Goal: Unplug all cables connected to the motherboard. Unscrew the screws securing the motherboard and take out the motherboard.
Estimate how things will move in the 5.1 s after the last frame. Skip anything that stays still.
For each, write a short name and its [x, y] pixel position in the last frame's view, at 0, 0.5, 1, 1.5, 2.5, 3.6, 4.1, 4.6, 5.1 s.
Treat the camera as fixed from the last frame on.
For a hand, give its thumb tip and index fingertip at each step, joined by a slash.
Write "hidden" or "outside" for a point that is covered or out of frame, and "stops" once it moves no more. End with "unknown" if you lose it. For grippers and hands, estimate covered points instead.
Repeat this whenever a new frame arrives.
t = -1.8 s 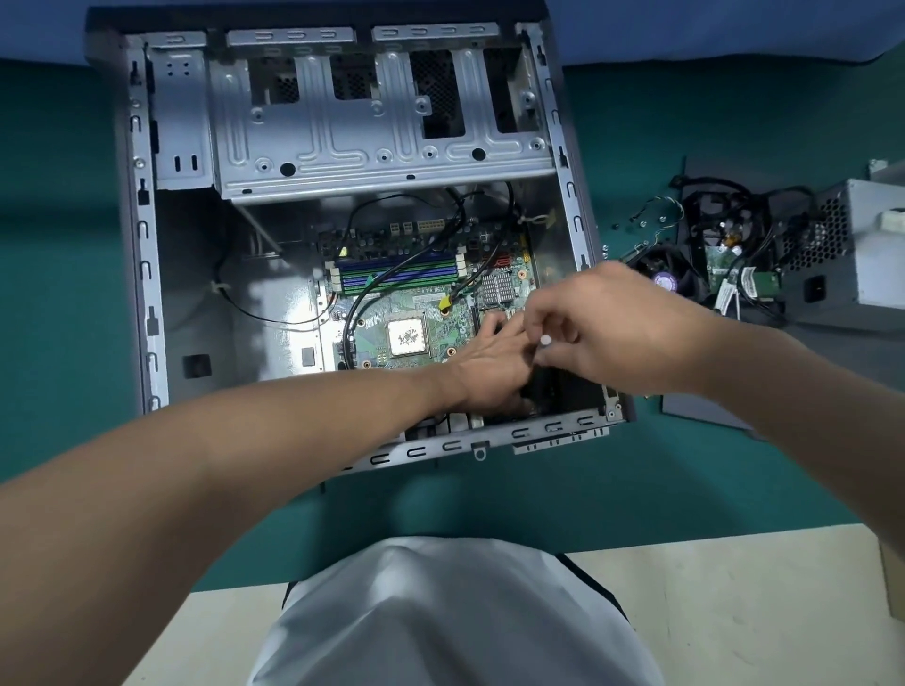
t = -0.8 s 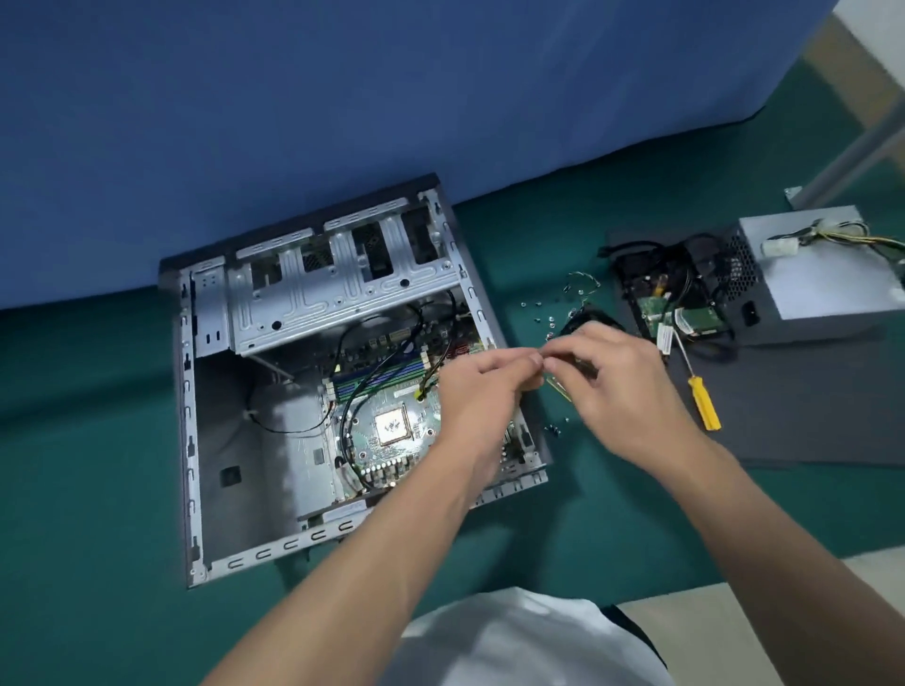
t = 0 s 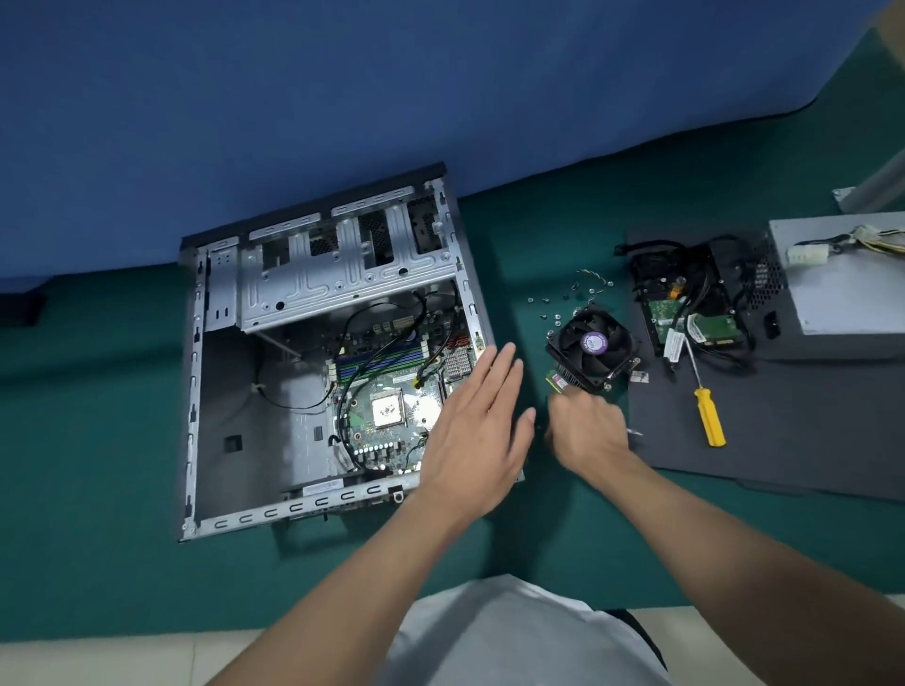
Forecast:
open computer case: [339, 361] [339, 361] [337, 371] [325, 381] [331, 403] stops
slim silver screwdriver: [632, 431] [606, 456] [352, 463] [311, 581] [371, 550] [365, 547] [366, 535] [360, 559] [357, 560]
left hand: [530, 406]/[513, 354] [496, 433]/[484, 385] [314, 510]/[316, 477] [250, 548]/[247, 550] [367, 518]/[372, 507] [367, 519]/[370, 516] [367, 517]/[369, 512] [375, 515]/[373, 512] [371, 514]/[376, 507]
right hand: [557, 422]/[558, 417] [553, 406]/[559, 417] [359, 421]/[357, 448] [303, 607]/[314, 570] [372, 551]/[358, 559] [364, 547]/[351, 551] [371, 544]/[353, 568] [358, 563]/[339, 581] [355, 575]/[345, 586]

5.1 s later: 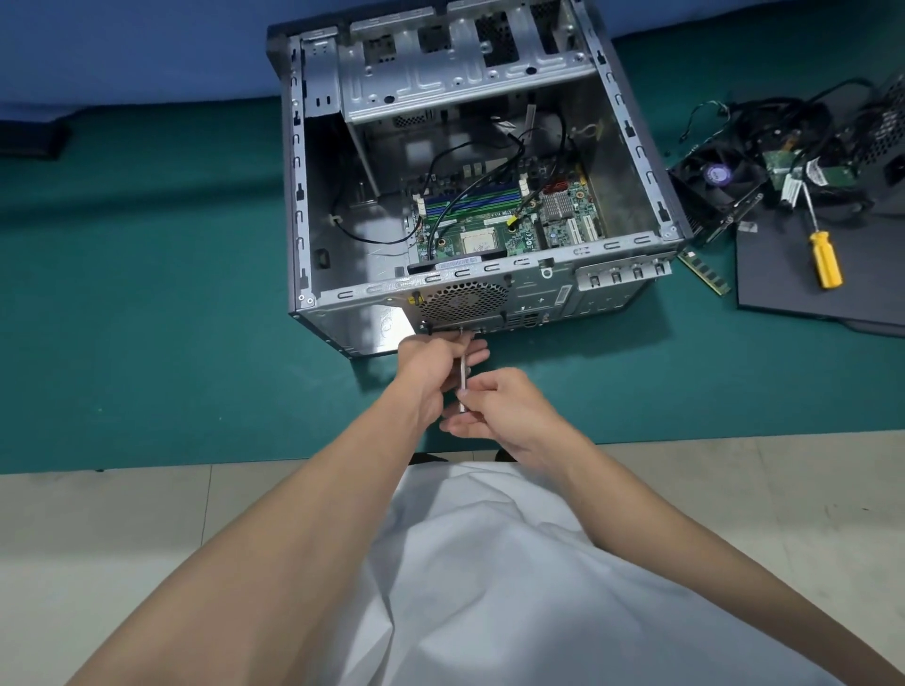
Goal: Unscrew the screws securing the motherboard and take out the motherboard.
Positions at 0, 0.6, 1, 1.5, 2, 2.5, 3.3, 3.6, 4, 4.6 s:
open computer case: [467, 177] [467, 177] [467, 177] [467, 177] [467, 177] [467, 177] [467, 177] [467, 177] [467, 177] [457, 148]
slim silver screwdriver: [462, 376] [468, 371] [469, 374] [472, 374] [467, 368] [471, 368] [465, 377] [468, 376] [489, 380] [480, 147]
left hand: [468, 343]/[472, 338] [477, 343]/[478, 348] [478, 347]/[476, 351] [483, 351]/[474, 353] [471, 345]/[470, 345] [470, 343]/[476, 347] [469, 343]/[471, 347] [470, 344]/[472, 344] [452, 347]/[460, 363] [402, 233]/[396, 266]
right hand: [459, 392]/[451, 399] [461, 397]/[455, 402] [462, 404]/[455, 403] [468, 403]/[459, 400] [466, 397]/[458, 396] [465, 389]/[452, 394] [465, 384]/[453, 385] [467, 379]/[460, 382] [491, 397]/[490, 391] [474, 198]/[464, 199]

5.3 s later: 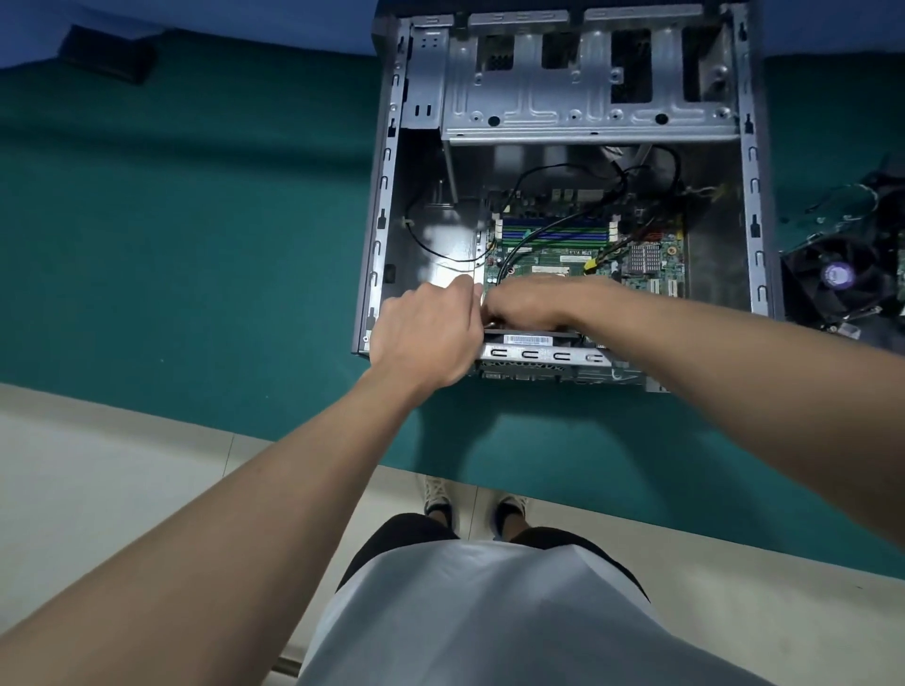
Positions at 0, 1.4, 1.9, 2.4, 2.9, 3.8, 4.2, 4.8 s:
slim silver screwdriver: hidden [588, 243] [578, 248] [591, 251] [582, 250] outside [807, 352] [783, 382]
short black cable with white label: hidden [553, 237] [543, 246] [560, 254] [555, 255] hidden hidden hidden
left hand: [470, 280]/[454, 300] [535, 227]/[550, 222] [536, 233]/[508, 250] [549, 248]/[514, 260] [542, 236]/[516, 249] [815, 278]/[773, 268] [813, 284]/[798, 225] [807, 281]/[795, 223]
right hand: [483, 317]/[503, 331] [552, 256]/[543, 253] [549, 262]/[535, 244] [557, 266]/[550, 248] [552, 266]/[536, 249] [784, 271]/[786, 273] [762, 359]/[755, 372] [768, 401]/[773, 393]

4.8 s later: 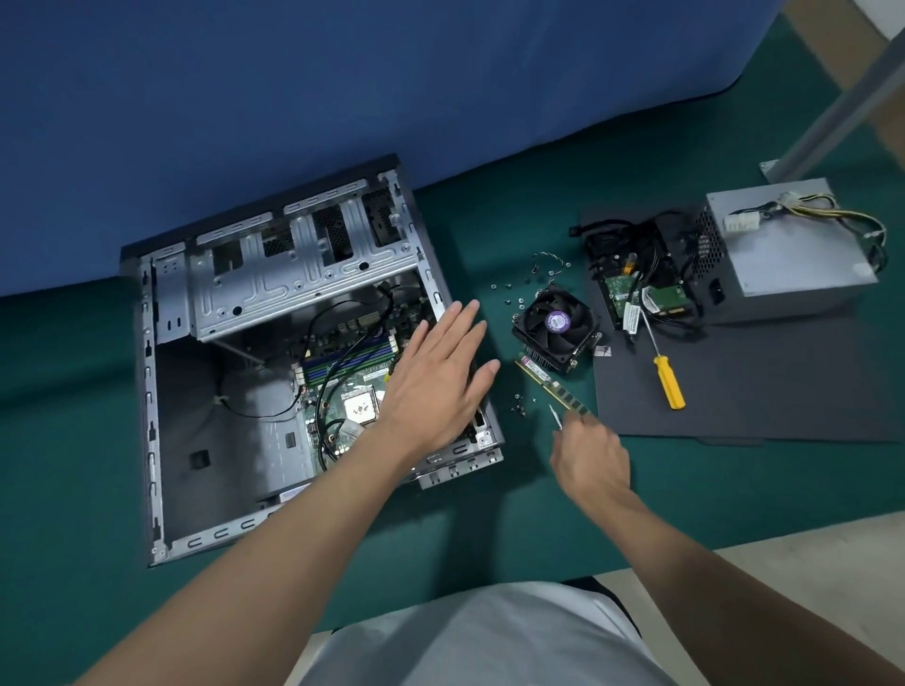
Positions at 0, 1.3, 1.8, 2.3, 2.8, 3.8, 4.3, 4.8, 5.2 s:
green motherboard: [371, 389] [385, 404] [375, 388] [382, 378] [387, 379] [385, 389] [379, 385] [350, 382] [337, 376]
slim silver screwdriver: [557, 420] [558, 454] stops
short black cable with white label: hidden [269, 416] [269, 416] [266, 453] [288, 437] [587, 311] [620, 394] [603, 390] [603, 390]
left hand: [492, 359]/[480, 312] [295, 383]/[296, 366] [285, 394]/[276, 376] [316, 457]/[300, 457] [324, 458]/[308, 460] [309, 460]/[296, 481] [309, 454]/[302, 478] [291, 424]/[288, 445] [282, 413]/[269, 439]
right hand: [565, 435]/[571, 425] [403, 344]/[390, 330] [400, 331]/[399, 336] [307, 462]/[307, 445] [314, 403]/[325, 412] [592, 292]/[583, 299] [661, 391]/[654, 390] [320, 402]/[320, 387] [340, 405]/[373, 410]

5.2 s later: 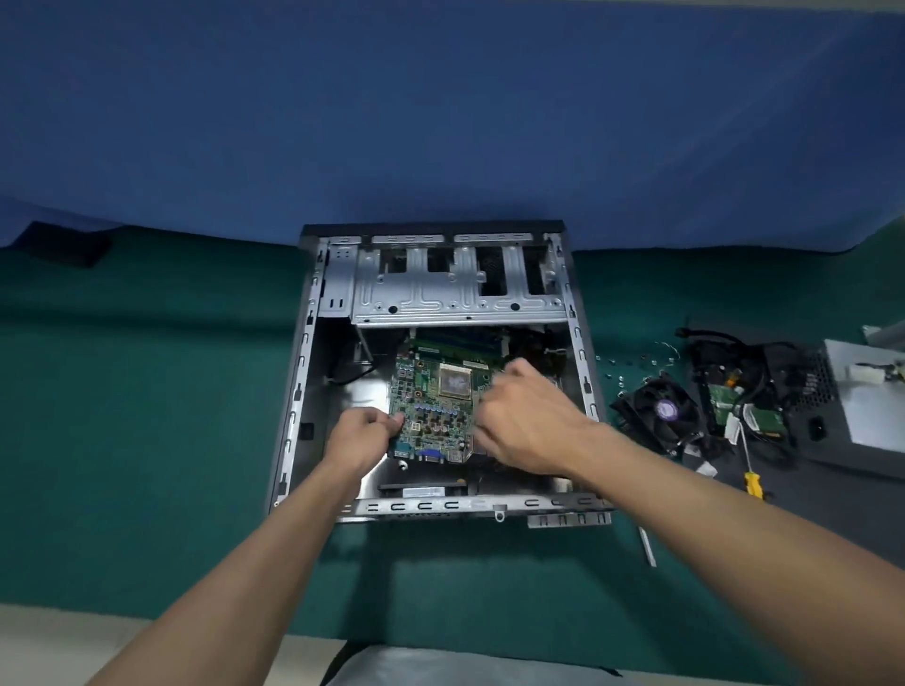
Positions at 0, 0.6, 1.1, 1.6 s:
green motherboard: [467, 396] [474, 386] [438, 387] [448, 432]
left hand: [400, 414]/[389, 434] [402, 402]/[401, 408] [372, 433]/[366, 461] [381, 447]/[369, 480]
right hand: [476, 424]/[506, 439] [494, 436]/[479, 405] [460, 415]/[464, 388] [396, 391]/[417, 374]

